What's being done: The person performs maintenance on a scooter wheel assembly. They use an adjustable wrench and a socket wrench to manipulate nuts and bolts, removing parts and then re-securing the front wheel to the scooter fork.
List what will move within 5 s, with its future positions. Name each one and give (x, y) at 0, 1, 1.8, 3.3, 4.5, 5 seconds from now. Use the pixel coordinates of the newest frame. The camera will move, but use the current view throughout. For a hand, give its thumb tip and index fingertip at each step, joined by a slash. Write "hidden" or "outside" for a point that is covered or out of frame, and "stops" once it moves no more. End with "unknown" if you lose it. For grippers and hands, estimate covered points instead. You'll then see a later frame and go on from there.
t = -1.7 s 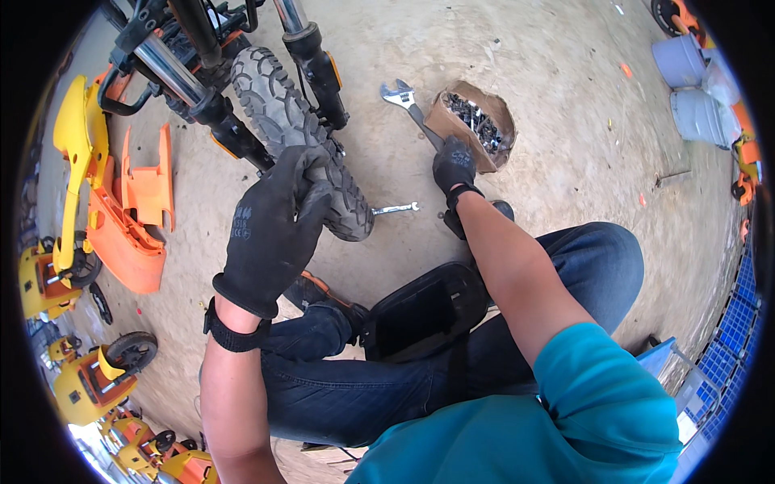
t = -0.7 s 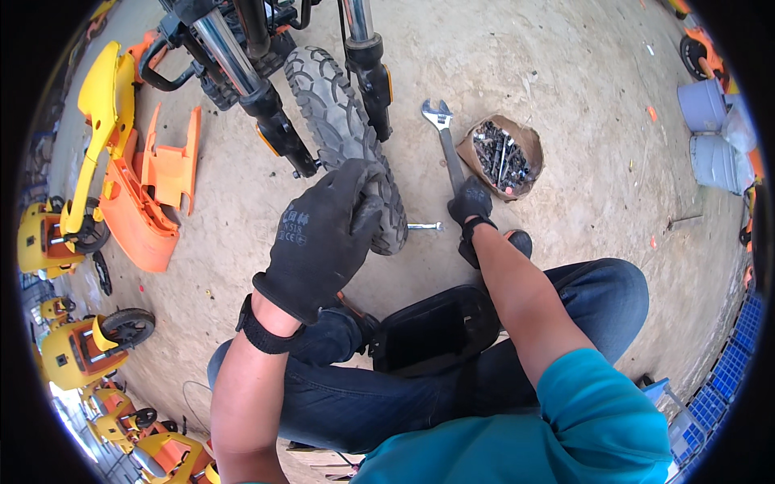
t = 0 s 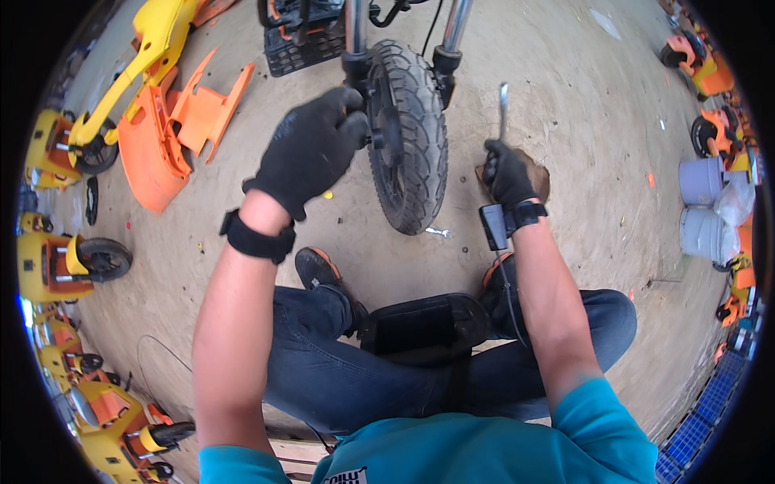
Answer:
large adjustable wrench: (503, 136) (349, 208) (350, 225) (360, 229) (354, 227) (352, 230)
left hand: (365, 122)/(363, 107) (343, 159)/(353, 166) (341, 153)/(366, 191) (360, 160)/(380, 191) (356, 165)/(374, 185) (350, 166)/(369, 186)
right hand: (491, 145)/(486, 148) (369, 301)/(365, 276) (366, 304)/(368, 283) (379, 306)/(374, 277) stops

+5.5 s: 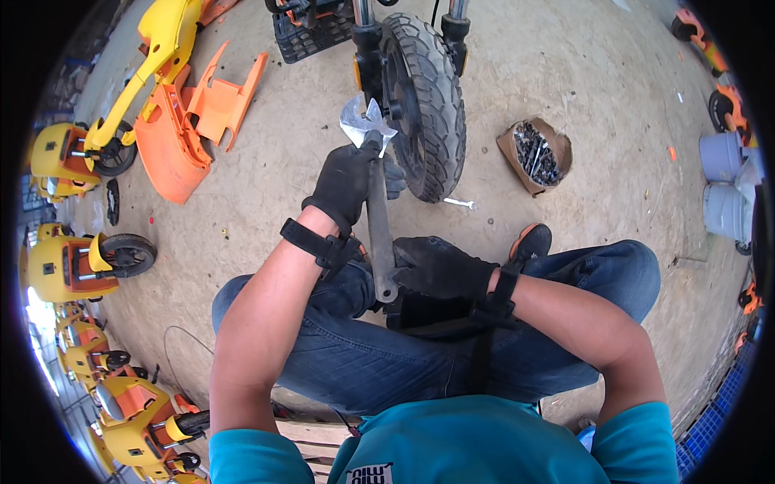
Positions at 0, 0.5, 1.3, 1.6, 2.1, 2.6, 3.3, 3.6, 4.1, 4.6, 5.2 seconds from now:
large adjustable wrench: (377, 200) (360, 205) (357, 193) stops
left hand: (373, 144)/(388, 158) (360, 157)/(363, 168) (369, 137)/(360, 164) (367, 137)/(354, 161) (372, 136)/(346, 156) (369, 141)/(348, 147) stops
right hand: (397, 276)/(401, 263) (358, 278)/(373, 257) (344, 259)/(358, 235) (343, 257)/(355, 240) (337, 256)/(354, 253) (341, 254)/(362, 267) (339, 242)/(361, 264) (339, 244)/(359, 264) (338, 243)/(360, 263) (340, 245)/(364, 263) (345, 251)/(363, 258)

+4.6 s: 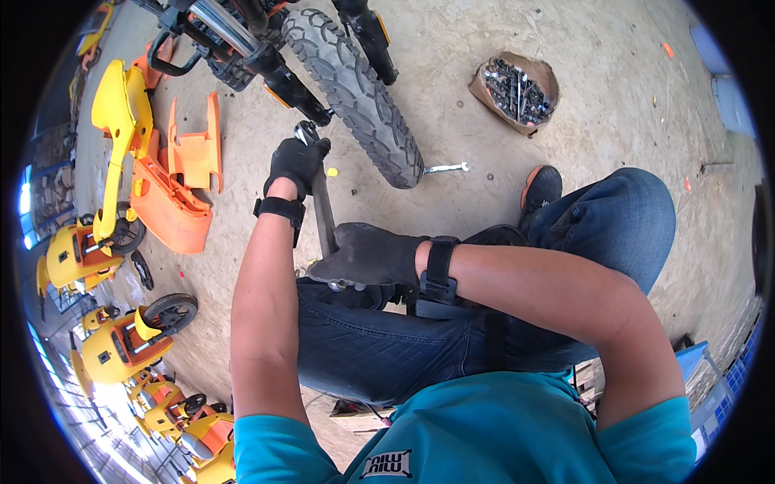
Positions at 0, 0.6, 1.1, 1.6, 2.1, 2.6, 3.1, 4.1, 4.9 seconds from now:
large adjustable wrench: (322, 203) (328, 202) (327, 202) (331, 200) (330, 199) (330, 198) (340, 196) (347, 191) (344, 199)
left hand: (327, 145)/(312, 160) (327, 145)/(316, 160) (329, 142)/(314, 157) (326, 145)/(318, 158) (327, 141)/(314, 156) (330, 137)/(316, 157) (333, 137)/(326, 158) (356, 167)/(356, 175) (352, 170)/(349, 175)
right hand: (317, 273)/(350, 279) (329, 273)/(352, 271) (328, 273)/(352, 271) (336, 271)/(355, 265) (336, 270)/(355, 265) (336, 269)/(355, 263) (351, 266)/(366, 257) (378, 259)/(397, 246) (452, 171)/(455, 170)

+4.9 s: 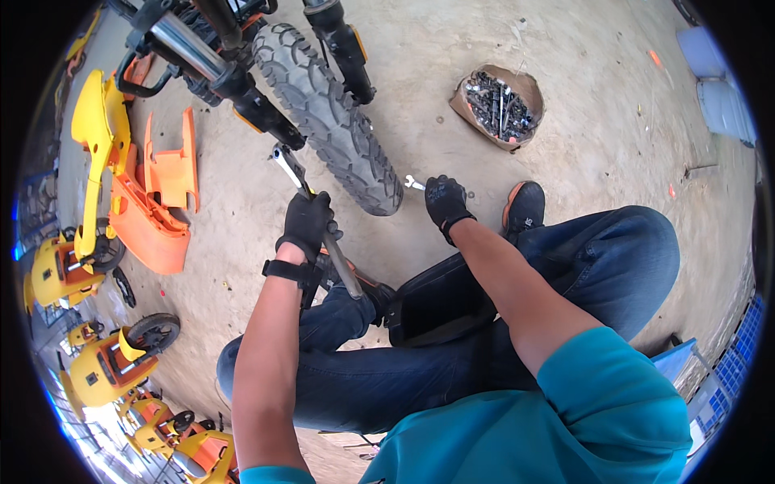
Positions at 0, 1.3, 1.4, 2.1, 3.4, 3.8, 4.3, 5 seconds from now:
small silver combination wrench: (426, 188) (405, 84) (397, 87) (389, 100) (380, 74) stops
left hand: (327, 194)/(325, 199) (325, 196)/(320, 199) (325, 196)/(320, 199) (326, 195)/(323, 201) (328, 194)/(325, 196) (328, 194)/(324, 197) (321, 188)/(316, 192) (305, 172)/(307, 178)
right hand: (431, 189)/(434, 187) (431, 94)/(429, 92) (431, 99)/(429, 96) (405, 128)/(413, 121) (381, 74)/(381, 65) (367, 59)/(378, 59) (371, 61)/(378, 61) (374, 63)/(380, 61)

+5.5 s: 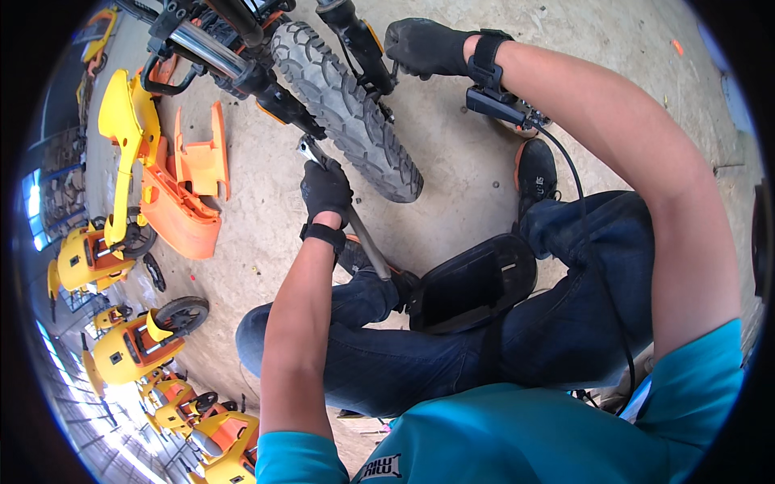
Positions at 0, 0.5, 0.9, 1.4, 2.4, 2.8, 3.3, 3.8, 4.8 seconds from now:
right hand: (388, 59)/(395, 56) (387, 59)/(392, 57) (387, 60)/(392, 58) (386, 59)/(391, 56) (385, 48)/(390, 53) (391, 49)/(390, 42) (380, 16)/(381, 30) (379, 39)/(364, 29) (394, 94)/(387, 99)

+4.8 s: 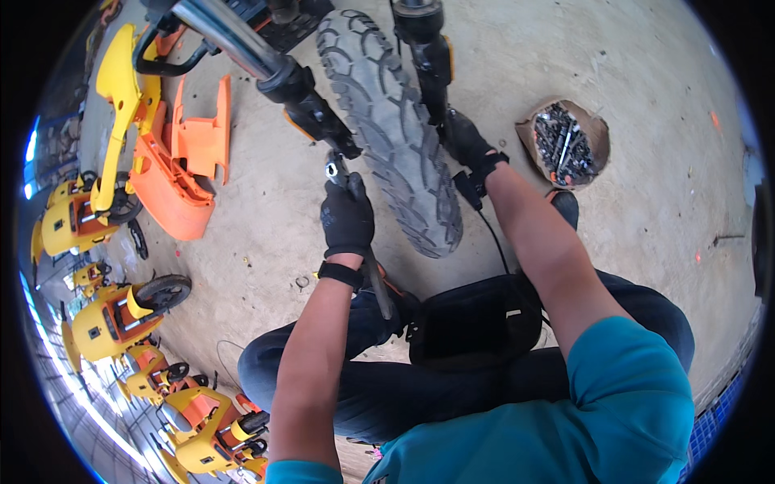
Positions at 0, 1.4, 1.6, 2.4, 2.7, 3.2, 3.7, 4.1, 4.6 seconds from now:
large adjustable wrench: (362, 238) (359, 230) (356, 230) (360, 231) (361, 231) (366, 235) (371, 228) (372, 215) (374, 218)
small silver combination wrench: hidden (489, 133) (473, 131) (463, 134) (461, 130) (462, 118) (457, 100) stops
right hand: (436, 113)/(427, 115) (505, 149)/(504, 148) (486, 158)/(486, 150) (474, 160)/(475, 150) (472, 151)/(475, 149) (469, 120)/(477, 121) (461, 95)/(468, 91) stops

